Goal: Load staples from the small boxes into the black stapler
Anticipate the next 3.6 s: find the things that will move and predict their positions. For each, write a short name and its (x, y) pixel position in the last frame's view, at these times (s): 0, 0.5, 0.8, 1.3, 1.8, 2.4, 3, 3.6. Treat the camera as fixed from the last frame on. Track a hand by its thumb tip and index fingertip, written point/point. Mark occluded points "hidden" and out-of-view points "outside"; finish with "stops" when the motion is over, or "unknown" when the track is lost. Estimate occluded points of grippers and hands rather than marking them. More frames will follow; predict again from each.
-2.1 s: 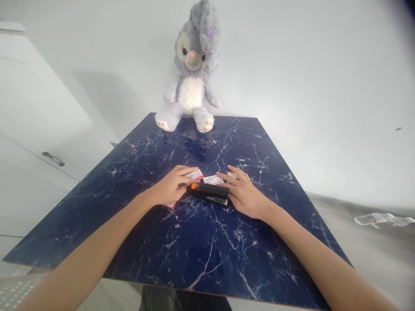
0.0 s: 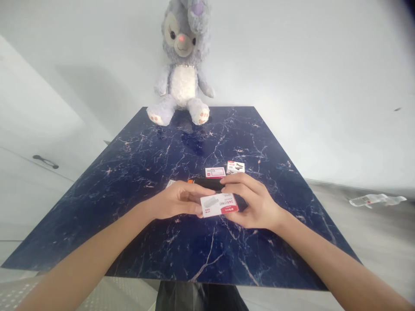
white and red staple box with sliding tray: (219, 205) (216, 205) (213, 209) (197, 190) (201, 191) (200, 183) (200, 184) (202, 173)
left hand: (203, 211)/(216, 194) (200, 206)/(212, 196) (198, 204)/(204, 197) (190, 181)/(190, 182) (193, 182)/(194, 182) (191, 178)/(191, 178) (191, 178)/(191, 177) (189, 174)/(190, 168)
right hand: (224, 207)/(221, 193) (220, 212)/(222, 197) (219, 216)/(220, 199) (224, 206)/(222, 200) (223, 202)/(219, 197) (238, 192)/(239, 190) (228, 193)/(226, 192) (231, 190)/(232, 189)

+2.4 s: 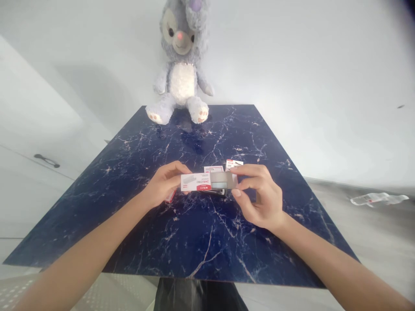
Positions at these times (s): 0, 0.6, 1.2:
white and red staple box with sliding tray: (197, 181) (197, 183) (200, 171)
left hand: (189, 177)/(188, 176) (189, 176)/(189, 175) (186, 172)/(187, 167)
right hand: (235, 190)/(236, 188) (226, 191)/(223, 191) (229, 189)/(229, 187)

